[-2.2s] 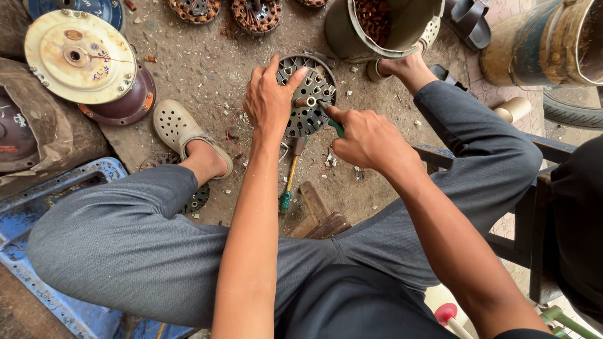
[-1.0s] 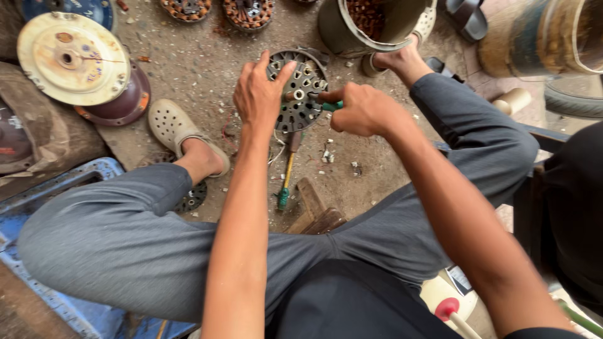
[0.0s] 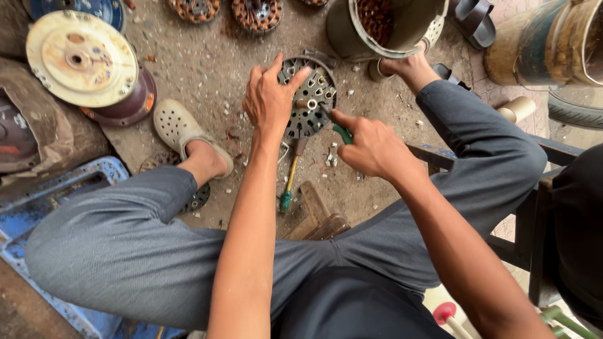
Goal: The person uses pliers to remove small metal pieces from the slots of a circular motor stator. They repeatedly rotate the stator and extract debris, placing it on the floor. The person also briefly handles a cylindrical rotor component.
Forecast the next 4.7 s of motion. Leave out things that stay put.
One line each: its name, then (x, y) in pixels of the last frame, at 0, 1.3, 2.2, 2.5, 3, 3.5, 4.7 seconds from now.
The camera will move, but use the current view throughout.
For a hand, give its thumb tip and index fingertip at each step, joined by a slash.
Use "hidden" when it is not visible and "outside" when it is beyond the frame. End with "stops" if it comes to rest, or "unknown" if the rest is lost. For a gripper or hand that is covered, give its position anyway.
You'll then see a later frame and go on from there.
green-handled pliers: (341, 132) (348, 167) (332, 133) (329, 136) (336, 127) (390, 116) (343, 129)
right hand: (355, 149)/(333, 110) (340, 181)/(351, 140) (336, 150)/(329, 111) (329, 150)/(326, 111) (350, 141)/(333, 116) (371, 133)/(407, 91) (338, 144)/(330, 108)

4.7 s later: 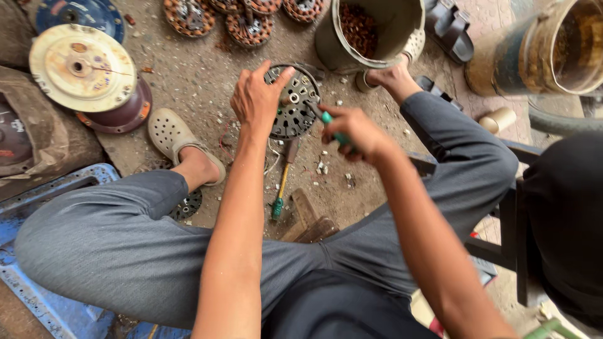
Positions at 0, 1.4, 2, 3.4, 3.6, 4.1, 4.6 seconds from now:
green-handled pliers: (331, 124) (315, 103) (329, 117) (337, 140) (324, 134) (321, 105) (415, 104)
right hand: (326, 137)/(318, 107) (319, 119)/(320, 116) (336, 136)/(316, 105) (336, 124)/(329, 133) (327, 122)/(320, 115) (325, 90)/(320, 100) (377, 136)/(417, 91)

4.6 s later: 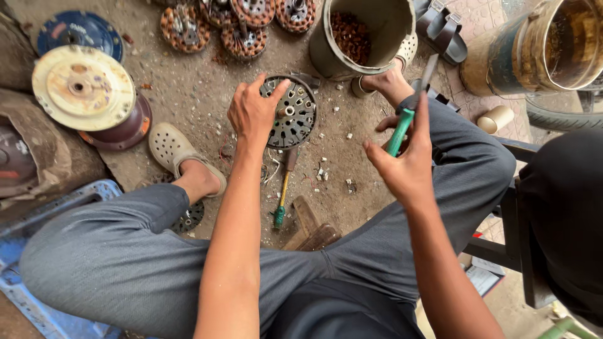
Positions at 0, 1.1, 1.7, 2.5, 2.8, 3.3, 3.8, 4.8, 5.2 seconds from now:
green-handled pliers: (408, 113) (340, 206) (337, 238) (393, 256) (340, 240) (334, 242) (337, 245) (362, 268) (356, 240)
slotted metal stator disc with shaft: (284, 114) (283, 130) (305, 156) (277, 149) (280, 158) (296, 160) (298, 162) (269, 158) (276, 161)
left hand: (289, 84)/(261, 74) (239, 109)/(258, 111) (256, 128)/(280, 128) (226, 134)/(260, 118) (227, 140)/(269, 125) (230, 141)/(261, 138) (231, 145)/(259, 140) (202, 138)/(233, 132) (202, 151)/(230, 142)
right hand: (373, 146)/(409, 100) (339, 240)/(321, 201) (346, 284)/(310, 223) (382, 299)/(364, 232) (348, 278)/(328, 228) (343, 287)/(306, 230) (335, 282)/(309, 229) (371, 313)/(334, 277) (350, 277)/(330, 241)

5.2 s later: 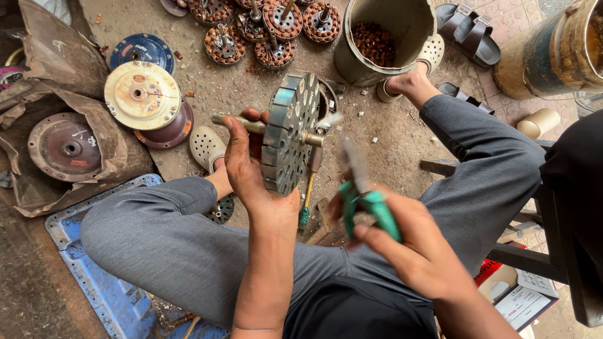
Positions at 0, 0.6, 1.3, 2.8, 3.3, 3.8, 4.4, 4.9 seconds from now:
green-handled pliers: (362, 196) (353, 201) (385, 170) (360, 147) (365, 124) (365, 126) (353, 138) (353, 137)
slotted metal stator disc with shaft: (289, 133) (290, 129) (323, 89) (310, 108) stops
left hand: (226, 124)/(249, 117) (227, 103)/(253, 97) (329, 94)/(328, 88) (315, 88)/(290, 82) stops
right hand: (357, 229)/(338, 199) (352, 224)/(350, 186) (379, 186)/(377, 158) (366, 155)/(363, 126) (375, 132)/(359, 104) (371, 130)/(356, 111) (359, 147)/(358, 118) (366, 136)/(371, 132)

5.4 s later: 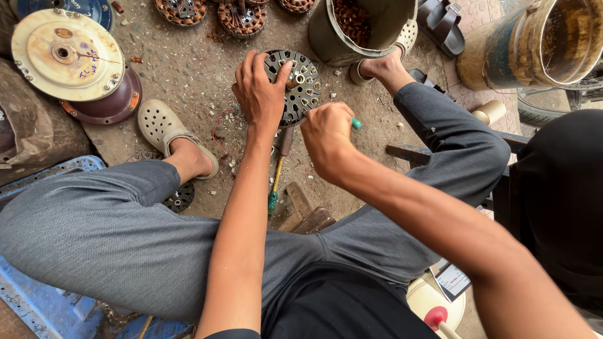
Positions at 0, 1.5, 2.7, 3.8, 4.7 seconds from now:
green-handled pliers: (341, 122) (352, 176) (362, 183) (350, 118) (339, 118)
slotted metal stator disc with shaft: (286, 88) (341, 81) (304, 88) (289, 85) (287, 86)
left hand: (291, 64)/(263, 56) (278, 32)/(309, 45) (319, 72)/(304, 71) (304, 79)/(295, 68) (303, 78)/(295, 66)
right hand: (339, 134)/(342, 123) (346, 197)/(329, 175) (354, 191)/(346, 171) (359, 122)/(346, 90) (345, 132)/(340, 94)

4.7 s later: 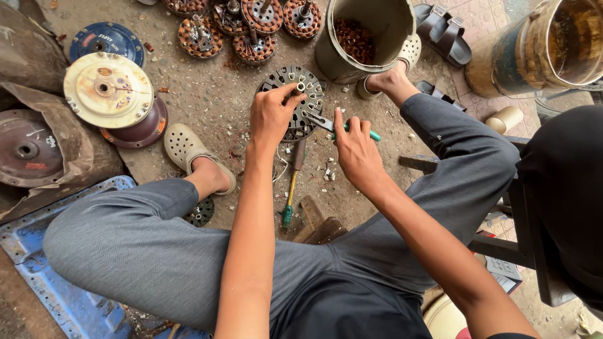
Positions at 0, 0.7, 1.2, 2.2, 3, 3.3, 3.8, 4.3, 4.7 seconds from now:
green-handled pliers: (341, 129) (326, 124) (325, 115) (345, 140) (342, 124) (331, 137) (325, 153) stops
right hand: (347, 141)/(340, 107) (340, 128)/(330, 105) (333, 112)/(345, 117) (346, 154)/(348, 126) (355, 133)/(340, 102) (338, 144)/(333, 121) (325, 151)/(313, 157) (329, 138)/(313, 149) (323, 144)/(317, 149)

